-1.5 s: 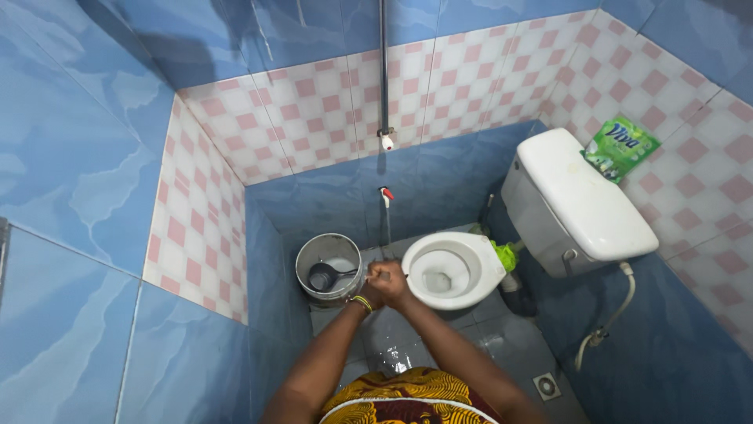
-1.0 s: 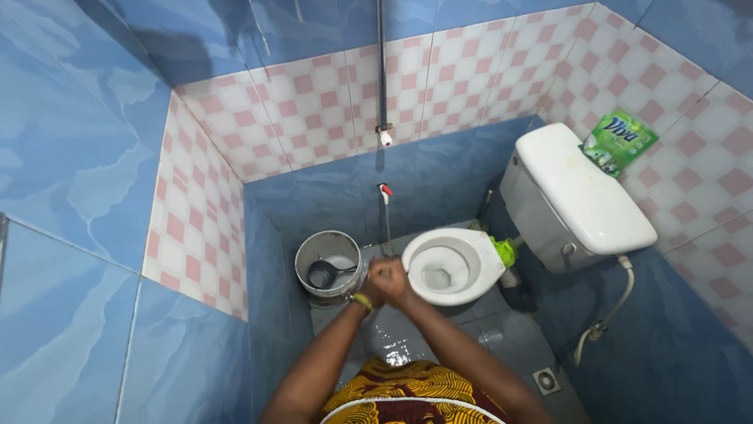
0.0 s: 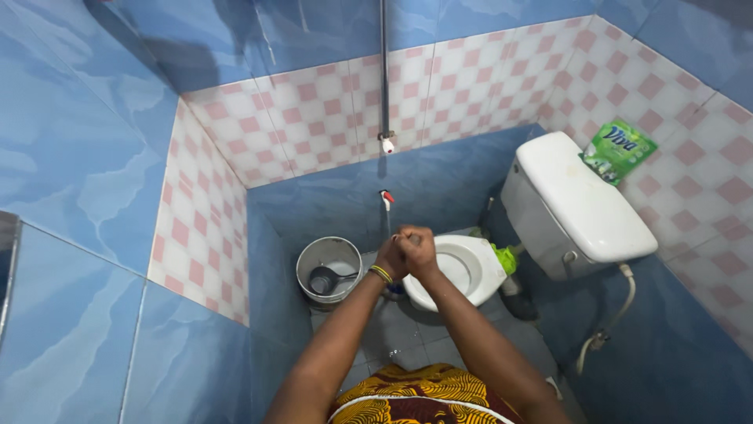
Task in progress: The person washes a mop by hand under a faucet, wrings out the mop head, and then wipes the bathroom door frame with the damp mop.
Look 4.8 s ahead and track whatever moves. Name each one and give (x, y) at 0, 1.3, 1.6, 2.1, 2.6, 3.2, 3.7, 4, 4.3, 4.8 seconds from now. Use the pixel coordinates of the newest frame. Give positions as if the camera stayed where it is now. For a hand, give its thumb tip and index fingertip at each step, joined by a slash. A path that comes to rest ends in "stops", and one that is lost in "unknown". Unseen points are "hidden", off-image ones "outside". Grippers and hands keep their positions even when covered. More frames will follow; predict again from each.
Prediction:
string mop with red floral handle: (402, 253) (390, 263) (393, 259) (397, 268) (414, 244) (402, 263) (414, 242) (425, 241) (396, 282) (400, 276)
left hand: (414, 256)/(412, 250) (398, 276)/(394, 264) (412, 256)/(410, 243) (410, 269)/(408, 258) (425, 227)/(425, 226) (417, 271)/(415, 267) (427, 229)/(425, 222) (444, 235)/(441, 230) (423, 279)/(425, 271) (414, 291)/(419, 279)
right hand: (399, 241)/(406, 250) (386, 257)/(396, 259) (390, 241)/(392, 251) (385, 260)/(402, 270) (416, 221)/(419, 232) (403, 254)/(407, 262) (415, 219)/(421, 231) (436, 223)/(436, 239) (394, 279)/(402, 287) (397, 272)/(401, 280)

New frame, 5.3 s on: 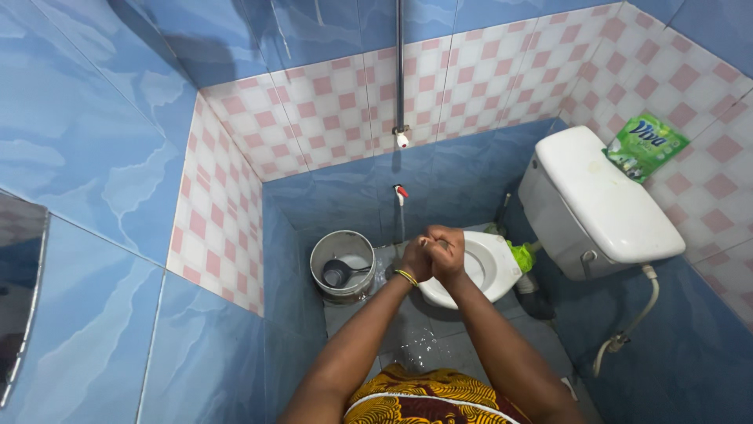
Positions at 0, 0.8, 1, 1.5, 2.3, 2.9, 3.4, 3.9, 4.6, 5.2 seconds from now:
string mop with red floral handle: (431, 252) (419, 270) (416, 275) (436, 254) (421, 259) (414, 264) (408, 266) (425, 246) (415, 259) (414, 264)
left hand: (435, 260)/(434, 255) (434, 279)/(436, 270) (435, 287)/(435, 276) (444, 253)/(444, 242) (429, 263)/(429, 259) (432, 267)/(428, 254) (425, 275)/(426, 256) (435, 256)/(433, 250) (426, 269)/(426, 259) (425, 279)/(426, 257)
right hand: (426, 244)/(436, 253) (418, 265)/(424, 274) (414, 270)/(416, 277) (432, 265)/(448, 261) (417, 251)/(428, 257) (406, 253)/(416, 261) (400, 253)/(408, 264) (414, 260)/(426, 256) (406, 259)/(414, 263) (405, 263)/(416, 268)

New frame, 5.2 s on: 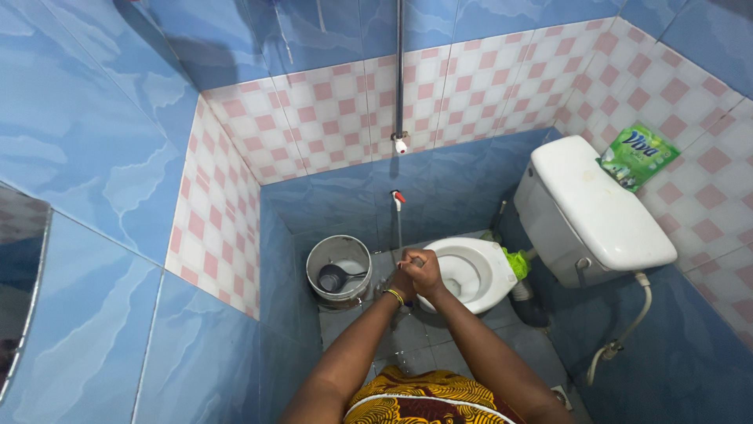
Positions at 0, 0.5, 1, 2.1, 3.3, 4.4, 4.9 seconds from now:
string mop with red floral handle: (413, 266) (409, 270) (415, 265) (407, 226) (422, 254) (411, 264) (437, 217)
red faucet handle: (399, 197) (399, 197) (399, 197) (396, 176) (398, 197) stops
left hand: (423, 282)/(424, 260) (426, 279)/(428, 264) (422, 283)/(424, 265) (400, 205)/(400, 202) (412, 280)/(412, 261) (399, 313)/(388, 276) (419, 280)/(411, 272)
right hand: (404, 265)/(415, 269) (399, 268)/(410, 273) (406, 263)/(416, 269) (415, 227)/(424, 232) (434, 214)/(440, 226) (417, 201)/(433, 221) (461, 150)/(462, 104)

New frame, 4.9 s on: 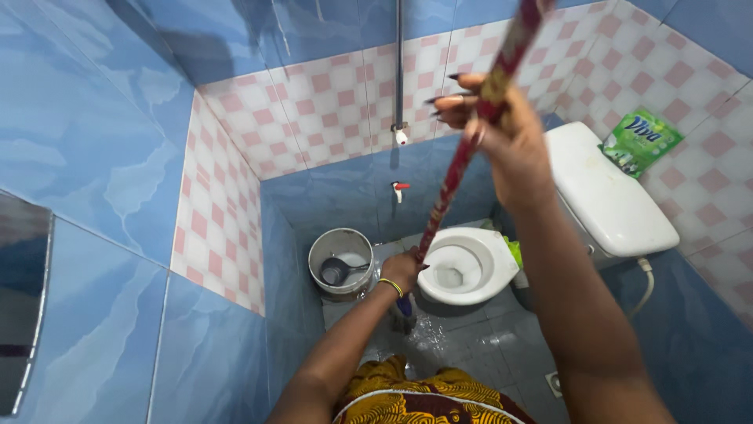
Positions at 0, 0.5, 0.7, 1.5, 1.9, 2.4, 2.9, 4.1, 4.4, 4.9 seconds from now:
string mop with red floral handle: (445, 200) (475, 209) (465, 218) (434, 180) (441, 189) (427, 178) (431, 168) (408, 158) (427, 152) (413, 155)
left hand: (426, 263)/(418, 256) (487, 224)/(476, 206) (472, 241)/(462, 183) (441, 275)/(390, 230) (445, 263)/(403, 225) (441, 248)/(397, 208) (446, 245)/(402, 202) (428, 249)/(427, 226) (433, 248)/(429, 224) (422, 252)/(423, 224)
right hand: (472, 132)/(472, 89) (426, 266)/(425, 266) (438, 239)/(437, 249) (409, 166)/(422, 184) (428, 144)/(431, 131) (439, 282)/(440, 204) (423, 255)/(434, 209) (425, 237)/(432, 193) (434, 230)/(435, 203) (417, 227)/(439, 189)

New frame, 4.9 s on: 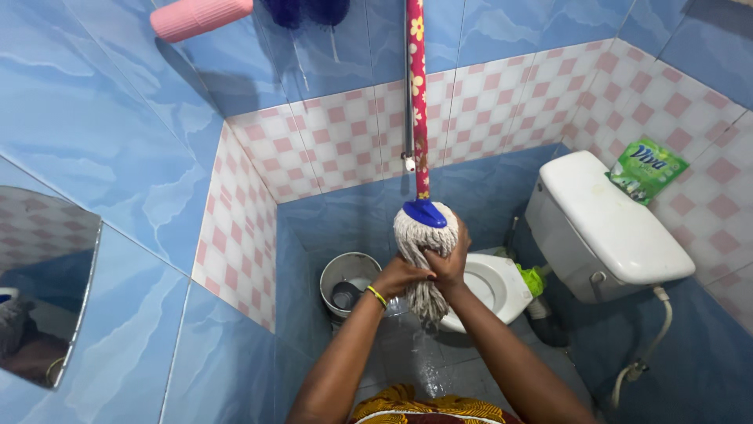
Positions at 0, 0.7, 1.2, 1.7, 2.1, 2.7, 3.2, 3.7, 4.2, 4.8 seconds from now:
string mop with red floral handle: (422, 179) (417, 162) (412, 150) (421, 144) (413, 151) (424, 169) (414, 172) (412, 165) (423, 164) (418, 166)
left hand: (431, 273)/(433, 246) (439, 240)/(437, 230) (435, 228)/(436, 223) (444, 247)/(405, 208) (427, 240)/(429, 222) (390, 260)/(415, 238) (436, 267)/(412, 233) (416, 265)/(422, 246) (372, 262)/(411, 254) (449, 257)/(434, 234)
right hand: (425, 248)/(447, 211) (427, 269)/(428, 240) (422, 263)/(421, 255) (425, 251)/(426, 242) (420, 255)/(437, 209) (446, 195)/(405, 179) (403, 192)/(408, 187) (437, 181)/(437, 168) (432, 212)/(420, 206) (427, 205)/(432, 187)

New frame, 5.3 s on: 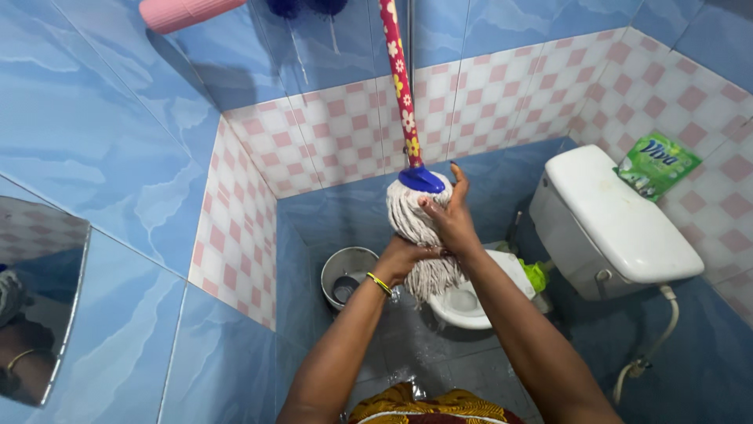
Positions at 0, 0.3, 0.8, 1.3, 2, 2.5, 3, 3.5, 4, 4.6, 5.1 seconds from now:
string mop with red floral handle: (413, 148) (411, 143) (416, 131) (406, 130) (390, 149) (384, 164) (395, 190) (417, 200) (360, 261) (432, 348) (426, 331)
left hand: (439, 250)/(440, 227) (431, 231)/(432, 218) (438, 229)/(430, 208) (440, 223)/(433, 206) (371, 197)/(395, 190) (401, 160)/(406, 171) (415, 194)/(416, 210) (444, 214)/(444, 228) (439, 292)/(431, 290) (443, 350)/(450, 335) (440, 269)/(449, 268)
right hand: (418, 199)/(454, 160) (426, 240)/(428, 209) (430, 249)/(420, 236) (415, 249)/(409, 243) (415, 256)/(412, 222) (410, 278)/(411, 254) (437, 275)/(427, 271) (484, 261)/(450, 249) (479, 253)/(454, 243) (454, 249)/(435, 245) (437, 234)/(432, 232)

